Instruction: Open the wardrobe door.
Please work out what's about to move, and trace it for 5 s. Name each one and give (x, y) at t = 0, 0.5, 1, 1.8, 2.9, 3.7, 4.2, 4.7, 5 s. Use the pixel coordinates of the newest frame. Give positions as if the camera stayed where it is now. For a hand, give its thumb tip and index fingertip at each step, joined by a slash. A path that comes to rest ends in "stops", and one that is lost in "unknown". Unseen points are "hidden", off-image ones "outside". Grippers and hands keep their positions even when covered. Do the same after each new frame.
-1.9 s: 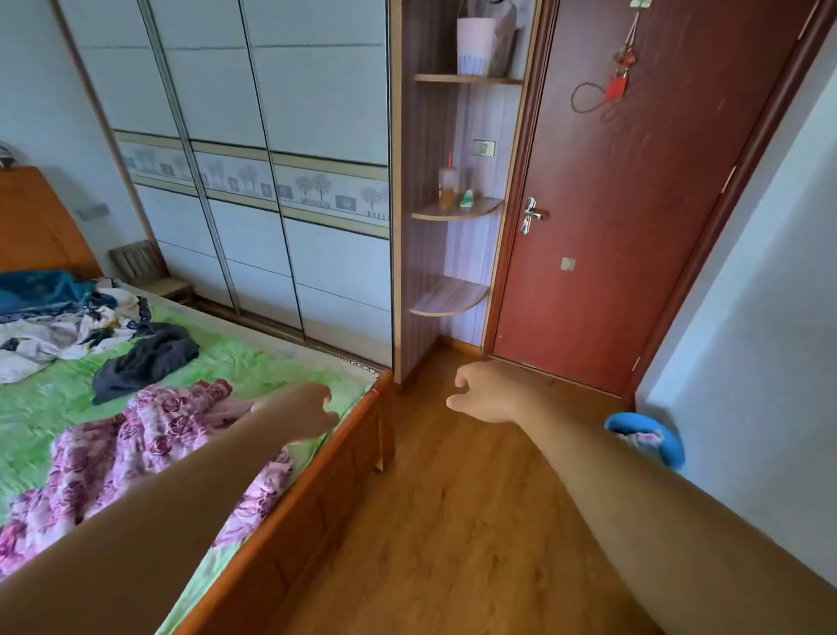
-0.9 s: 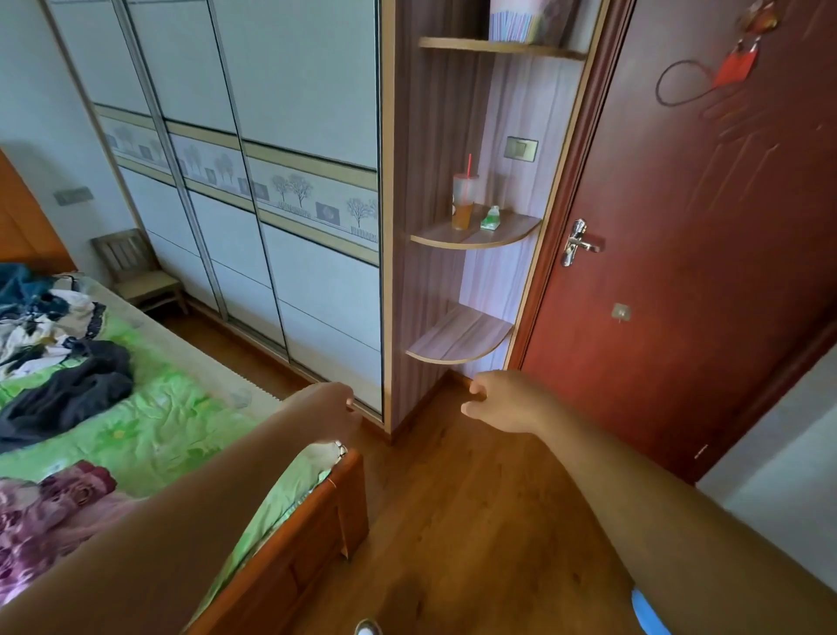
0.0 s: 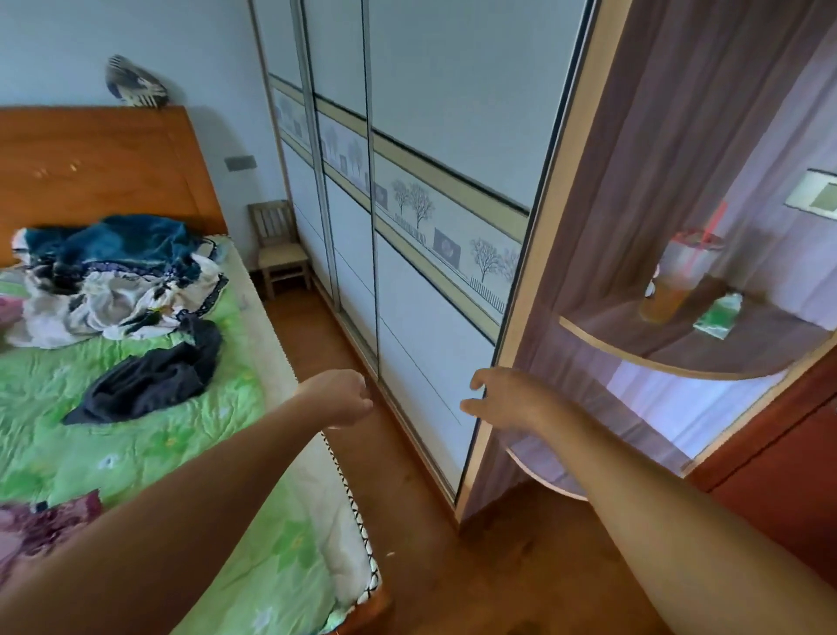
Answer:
white sliding wardrobe door: (451, 144) (451, 144) (451, 144) (451, 144) (451, 144) (451, 144) (464, 40) (474, 45) (465, 39)
left hand: (368, 401)/(357, 393) (342, 360)/(328, 355) (311, 293)/(300, 292) (291, 231)/(285, 233) (350, 209)/(356, 210) (388, 141)/(398, 142) (398, 79)/(412, 71) (421, 76)/outside (418, 82)/outside
right hand: (461, 402)/(472, 384) (429, 337)/(431, 330) (366, 279)/(371, 279) (338, 218)/(341, 220) (367, 214)/(380, 217) (402, 143)/(427, 147) (424, 91)/(447, 78) (468, 90)/(469, 1) (469, 31)/outside

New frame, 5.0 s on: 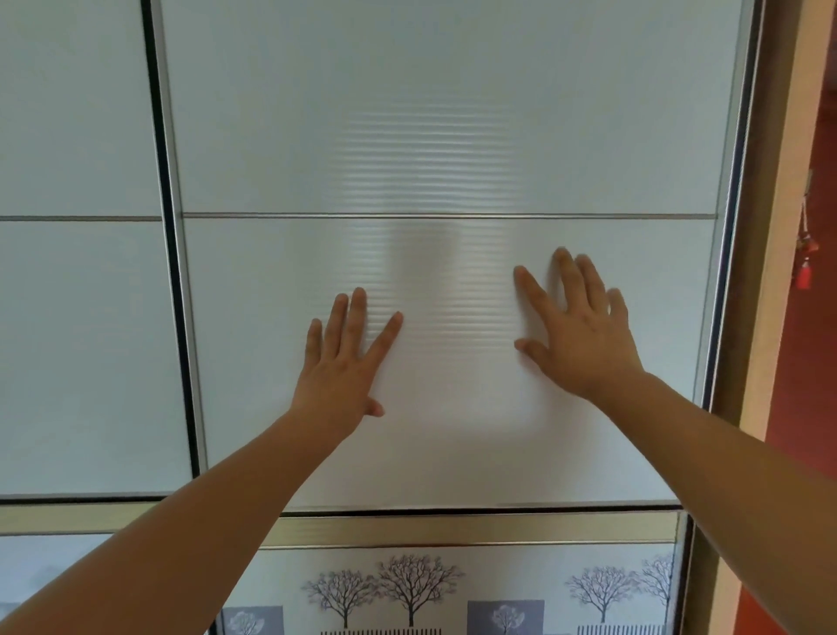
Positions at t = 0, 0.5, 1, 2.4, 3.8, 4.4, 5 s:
white sliding wardrobe door: (445, 340) (373, 325) (303, 342) (127, 346) (36, 361) (30, 383) (30, 383)
left hand: (385, 407)/(389, 308) (300, 414)/(295, 310) (313, 388)/(278, 295) (173, 355)/(73, 296) (91, 359)/outside (123, 508)/(86, 490) (316, 598)/(292, 587)
right hand: (519, 340)/(528, 267) (452, 303)/(465, 232) (404, 397)/(406, 332) (288, 308)/(324, 263) (201, 313)/(240, 266) (294, 446)/(296, 437) (426, 542)/(439, 538)

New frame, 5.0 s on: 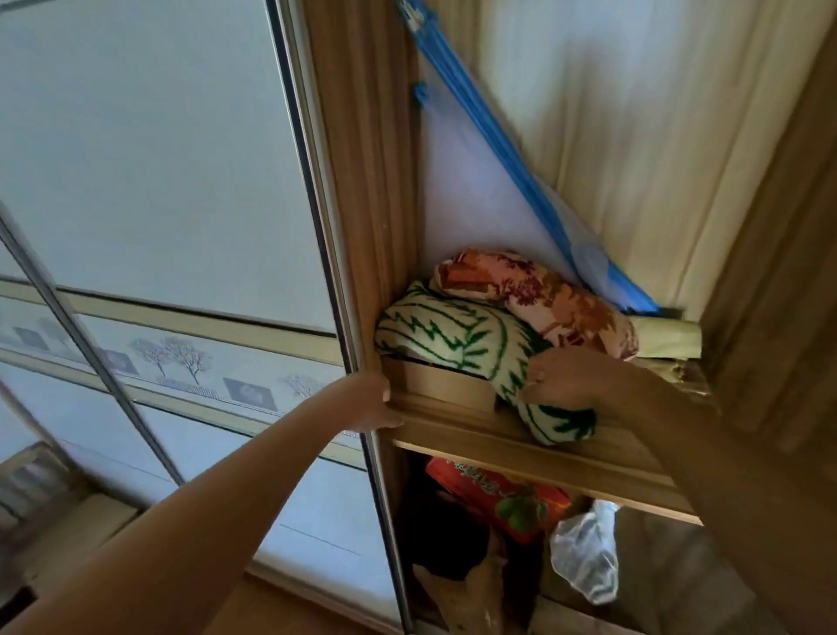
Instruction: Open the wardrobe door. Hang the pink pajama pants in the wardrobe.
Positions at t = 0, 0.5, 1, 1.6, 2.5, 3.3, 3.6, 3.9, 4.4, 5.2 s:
left hand: (403, 417)/(386, 403) (547, 406)/(538, 393) (660, 534)/(666, 506) outside unknown
right hand: (517, 394)/(535, 394) (646, 431)/(667, 422) (732, 620)/outside unknown

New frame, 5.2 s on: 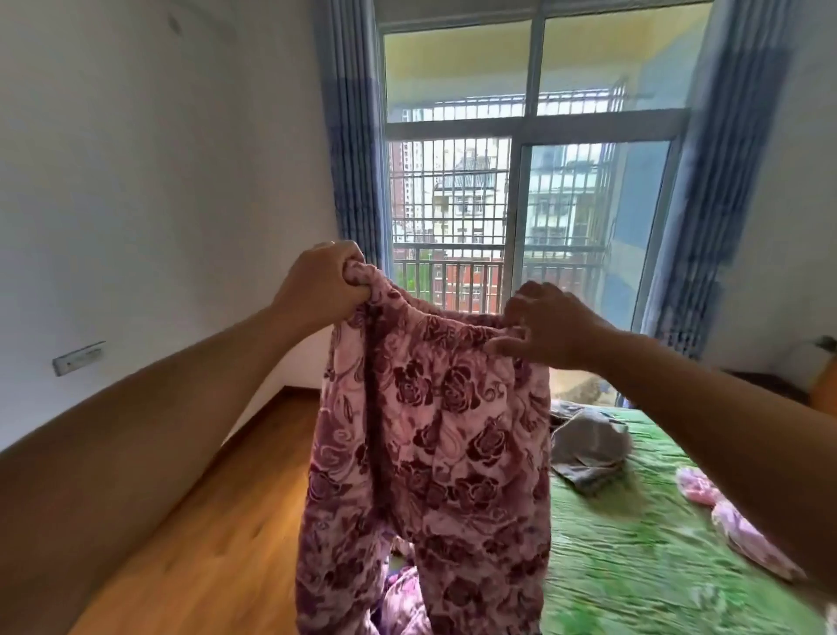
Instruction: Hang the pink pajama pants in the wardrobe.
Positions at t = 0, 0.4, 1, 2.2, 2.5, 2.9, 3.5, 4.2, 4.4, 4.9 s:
pink floral pajama pants: (432, 471) (411, 485) (456, 435) (581, 632) outside outside hidden hidden hidden hidden
left hand: (365, 288)/(359, 278) (355, 304)/(360, 295) (372, 259)/(370, 255) (620, 475)/(624, 440) (819, 474)/(826, 440) outside unknown
right hand: (481, 345)/(502, 331) (493, 426)/(495, 414) (537, 256)/(557, 255) (656, 436)/(690, 475) outside unknown

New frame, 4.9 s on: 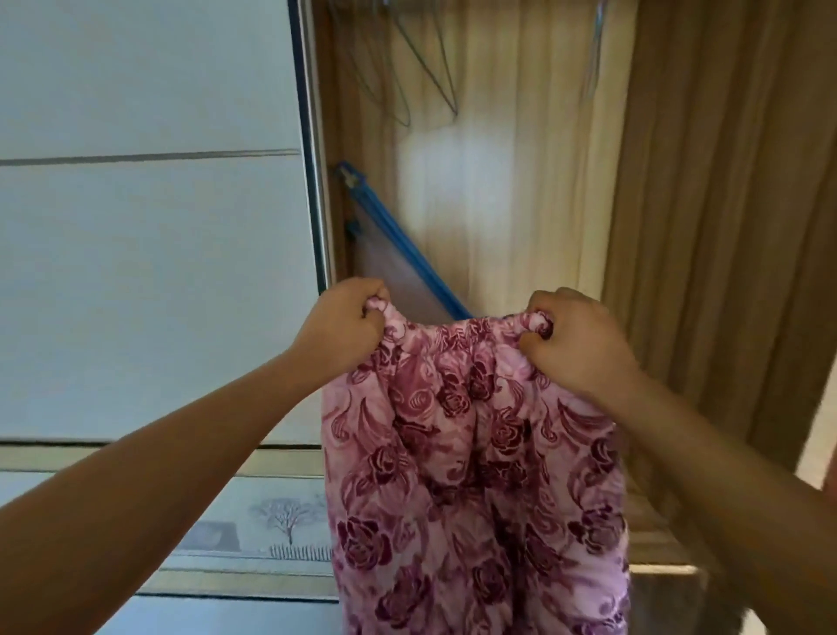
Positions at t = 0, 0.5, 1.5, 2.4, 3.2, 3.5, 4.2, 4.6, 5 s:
pink floral pajama pants: (473, 491) (545, 361) (507, 345) (500, 382) hidden hidden hidden hidden (497, 338)
blue wire hanger: (596, 46) (596, 46) (596, 46) (596, 46) (596, 46) (598, 19) outside (599, 105) (533, 228)
left hand: (369, 309)/(377, 318) (451, 211)/(461, 213) (462, 253)/(469, 252) (462, 314)/(467, 316) (504, 122)/(505, 125) (490, 130)/(497, 128) (490, 138)/(496, 136) (523, 160)/(529, 150) (521, 185)/(522, 198)
right hand: (528, 333)/(531, 332) (610, 231)/(612, 228) (566, 266)/(562, 263) (536, 321)/(538, 327) (574, 55)/(611, 29) outside outside outside (613, 73)/(605, 109)

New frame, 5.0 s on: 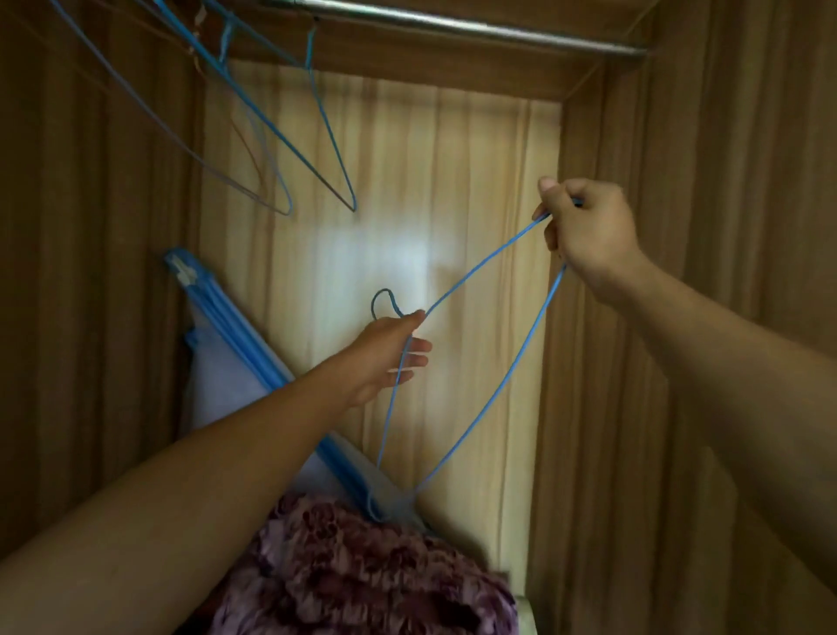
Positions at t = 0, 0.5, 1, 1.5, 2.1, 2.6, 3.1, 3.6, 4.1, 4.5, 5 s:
pink floral pajama pants: (366, 583) (366, 583) outside outside outside outside outside (382, 629) (406, 581) (419, 516) (525, 399)
blue wire hanger: (451, 354) (350, 445) (313, 489) (343, 461) (376, 507) (364, 501) (394, 435) (424, 430) (436, 383) (447, 330) (533, 230)
left hand: (422, 311)/(425, 329) (344, 400)/(339, 413) (353, 445)/(331, 459) (375, 423)/(366, 436) (400, 462)/(377, 480) (395, 460)/(381, 467) (351, 614)/(371, 554) (286, 460)/(266, 475) (364, 390)/(347, 395) (379, 321)/(369, 332) (439, 253)/(419, 236)
right hand: (547, 174)/(537, 222) (471, 414)/(490, 449) (465, 546)/(477, 555) (451, 448)/(450, 456) (483, 555)/(488, 491) (439, 499)/(435, 475) (464, 440)/(466, 428) (483, 455)/(487, 438) (491, 413)/(496, 395) (512, 374)/(530, 356) (616, 204)/(662, 205)

